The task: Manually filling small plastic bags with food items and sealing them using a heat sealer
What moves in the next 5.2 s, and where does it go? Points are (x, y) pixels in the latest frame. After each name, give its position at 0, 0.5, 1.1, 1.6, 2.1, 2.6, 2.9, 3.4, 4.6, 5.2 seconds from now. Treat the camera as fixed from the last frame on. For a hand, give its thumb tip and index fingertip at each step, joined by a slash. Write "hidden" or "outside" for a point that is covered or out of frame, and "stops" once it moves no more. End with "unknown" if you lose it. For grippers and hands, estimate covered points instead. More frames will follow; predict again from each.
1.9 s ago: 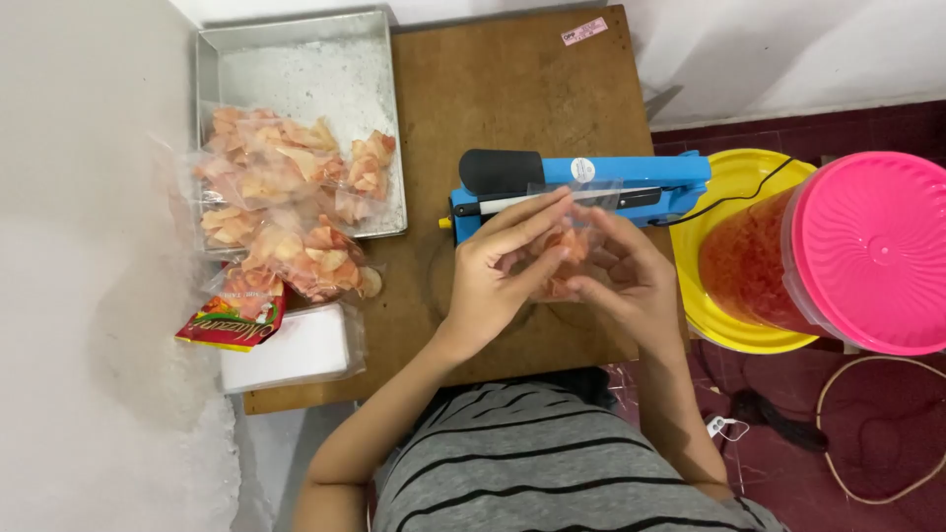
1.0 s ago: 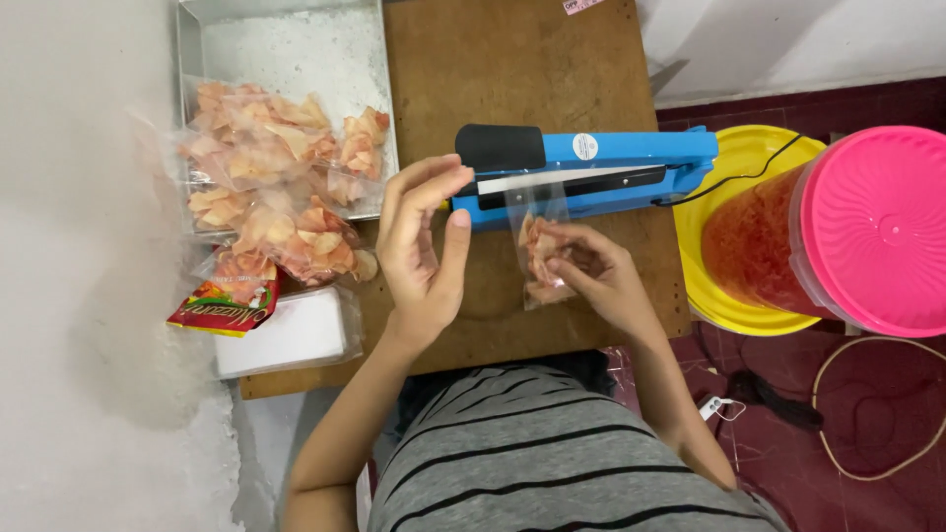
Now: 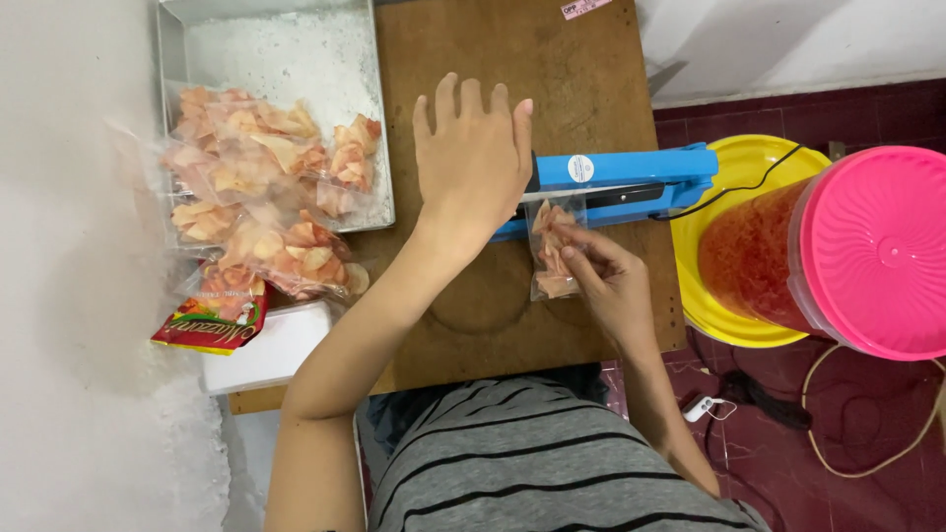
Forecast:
left hand: (523, 107)/(496, 93) (501, 122)/(486, 114) (494, 128)/(483, 124) (496, 130)/(490, 134) (490, 137)/(489, 147) (490, 138)/(492, 146) (491, 140)/(491, 155) (491, 147)/(489, 162) (490, 144)/(489, 159) (494, 123)/(494, 131)
right hand: (565, 250)/(557, 228) (564, 249)/(561, 224) (561, 247)/(556, 222) (557, 249)/(553, 224) (578, 243)/(568, 222) (540, 146)/(510, 136) (494, 135)/(474, 114) (499, 142)/(474, 121) (498, 142)/(473, 120) (520, 130)/(500, 101)

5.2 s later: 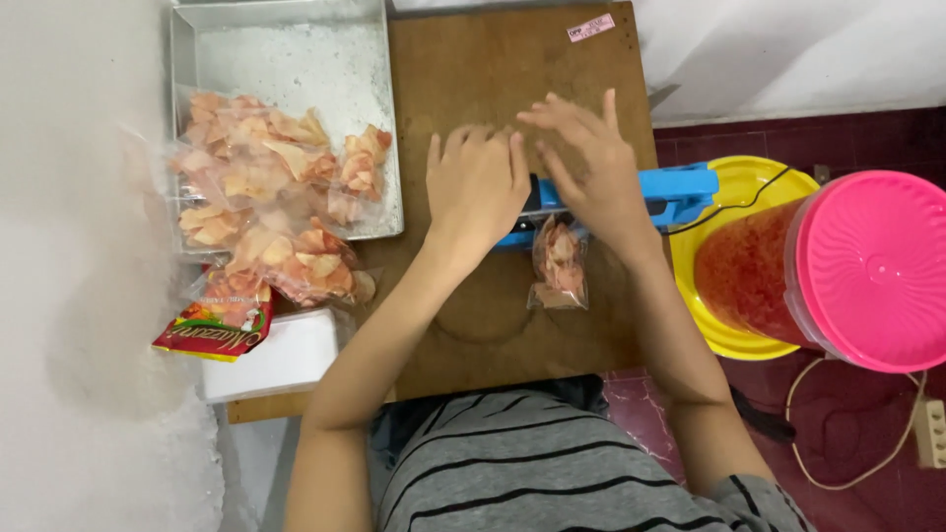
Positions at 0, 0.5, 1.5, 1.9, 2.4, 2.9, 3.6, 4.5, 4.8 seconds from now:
small clear bag of orange chips: (559, 262) (559, 262) (568, 283) (573, 286) (496, 282) (449, 291) (444, 289) (419, 303) (415, 311)
left hand: (514, 137)/(510, 144) (553, 120)/(541, 109) (555, 119)/(545, 95) (524, 203)/(538, 151) (448, 266)/(447, 221) (368, 285)/(364, 249) (367, 295)/(381, 283) (345, 303)/(362, 294) (335, 313)/(355, 298)
right hand: (540, 145)/(523, 116) (601, 259)/(591, 286) (558, 288)/(548, 297) (555, 323)/(542, 314) (478, 327)/(471, 322) (436, 334)/(428, 331) (442, 306)/(425, 267) (401, 323)/(399, 289) (391, 310)/(393, 295)

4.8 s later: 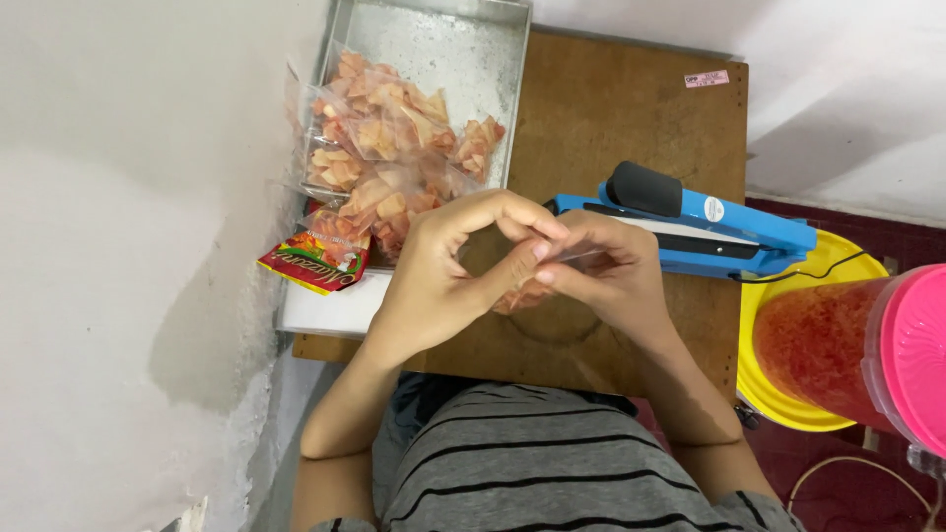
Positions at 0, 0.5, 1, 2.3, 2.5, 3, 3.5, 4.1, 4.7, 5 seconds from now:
small clear bag of orange chips: (532, 284) (534, 257) (494, 164) (466, 99) stops
small clear bag of orange chips: (396, 205) (396, 205) hidden (429, 171) (430, 175) (480, 215) (551, 275) (623, 293) (649, 284) (646, 267)
left hand: (548, 243)/(563, 236) (525, 234)/(521, 202) (444, 153)/(433, 147) (409, 193)/(418, 136) (429, 184)/(431, 127) (475, 190)/(456, 123) (561, 265)/(562, 243) (625, 262)/(629, 264) (688, 274)/(708, 247) (679, 262)/(697, 210)
right hand: (538, 269)/(543, 256) (562, 222)/(543, 214) (484, 172)/(475, 145) (434, 166)/(432, 149) (430, 169)/(432, 157) (491, 195)/(516, 127) (596, 232)/(598, 223) (702, 254)/(758, 251) (679, 260)/(693, 239) (651, 283)/(692, 225)

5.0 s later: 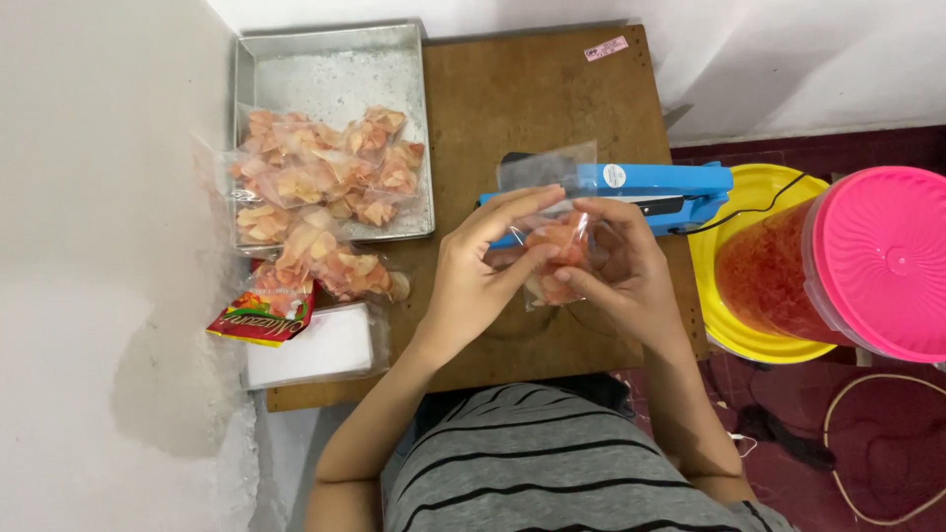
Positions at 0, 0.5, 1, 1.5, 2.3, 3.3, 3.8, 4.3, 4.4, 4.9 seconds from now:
small clear bag of orange chips: (556, 251) (553, 281) (563, 258) (588, 245) (579, 243) stops
left hand: (557, 245)/(557, 192) (497, 217)/(481, 173) (481, 170)/(483, 141) (551, 99)/(556, 87) (520, 136)/(524, 137) (508, 152)/(520, 158) (506, 154)/(522, 157) (509, 150)/(521, 159) (511, 152)/(518, 158) (514, 149)/(515, 150)
right hand: (559, 267)/(580, 203) (567, 307)/(568, 246) (568, 266)/(574, 225) (592, 257)/(596, 229) (584, 250)/(588, 240) (579, 251)/(583, 240) (610, 261)/(603, 257) (535, 128)/(506, 108) (531, 129)/(502, 102) (520, 145)/(498, 120)

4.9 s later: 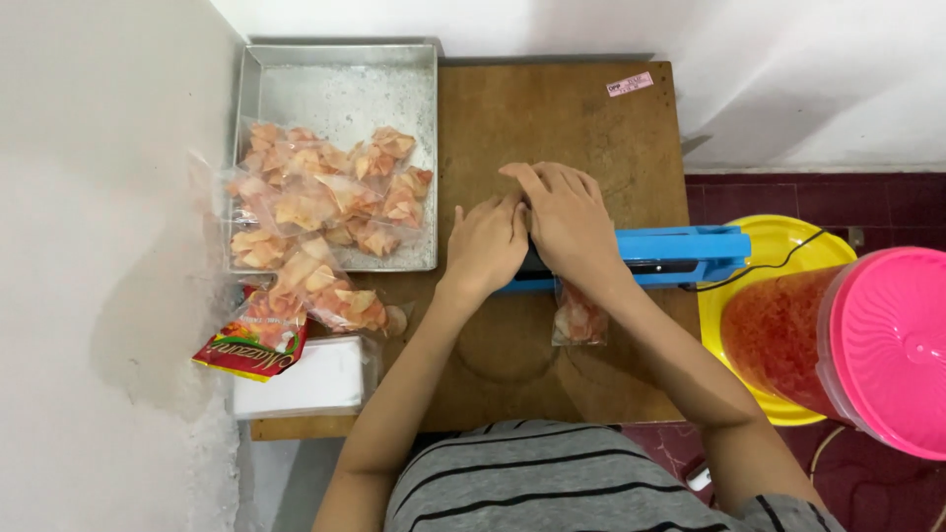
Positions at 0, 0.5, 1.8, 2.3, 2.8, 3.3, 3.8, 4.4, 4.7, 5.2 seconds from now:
small clear bag of orange chips: (579, 315) (579, 315) (579, 315) (590, 324) (598, 326) (606, 335) (589, 397) (514, 413) (502, 409) (503, 402)
left hand: (523, 204)/(525, 199) (525, 204)/(525, 202) (580, 188)/(577, 167) (615, 241)/(636, 235) (611, 271)/(636, 271) (523, 256)/(557, 258) (543, 371)/(570, 333) (482, 366)/(485, 329) (457, 358)/(457, 333) (456, 339)/(451, 329)
right hand: (530, 201)/(509, 172) (531, 199)/(509, 175) (626, 342)/(613, 346) (585, 306)/(573, 333) (590, 311)/(576, 334) (597, 365)/(598, 370) (584, 403)/(568, 379) (551, 418)/(525, 386) (544, 409)/(541, 395) (541, 401)/(526, 367)

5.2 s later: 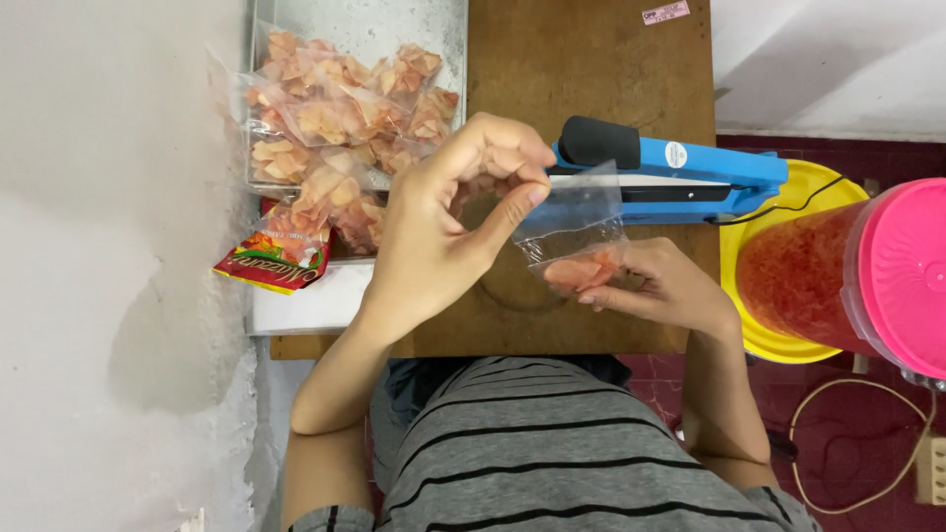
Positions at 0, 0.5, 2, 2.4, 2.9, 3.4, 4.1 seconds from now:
small clear bag of orange chips: (579, 262) (592, 263) (525, 266) (530, 272) (514, 255) (422, 240) (356, 69)
clear plastic strip: hidden hidden (517, 191) (333, 148) (473, 228) (484, 297) (484, 297)
left hand: (545, 183)/(542, 169) (509, 190)/(551, 193) (514, 172)/(505, 194) (300, 94)/(301, 127) (452, 223)/(445, 210) (434, 263)/(411, 231) (336, 87)/(327, 55)
right hand: (585, 301)/(569, 271) (579, 295)/(553, 283) (529, 235)/(526, 245) (535, 247)/(540, 263) (516, 235)/(525, 229) (431, 212)/(445, 211) (383, 90)/(374, 61)

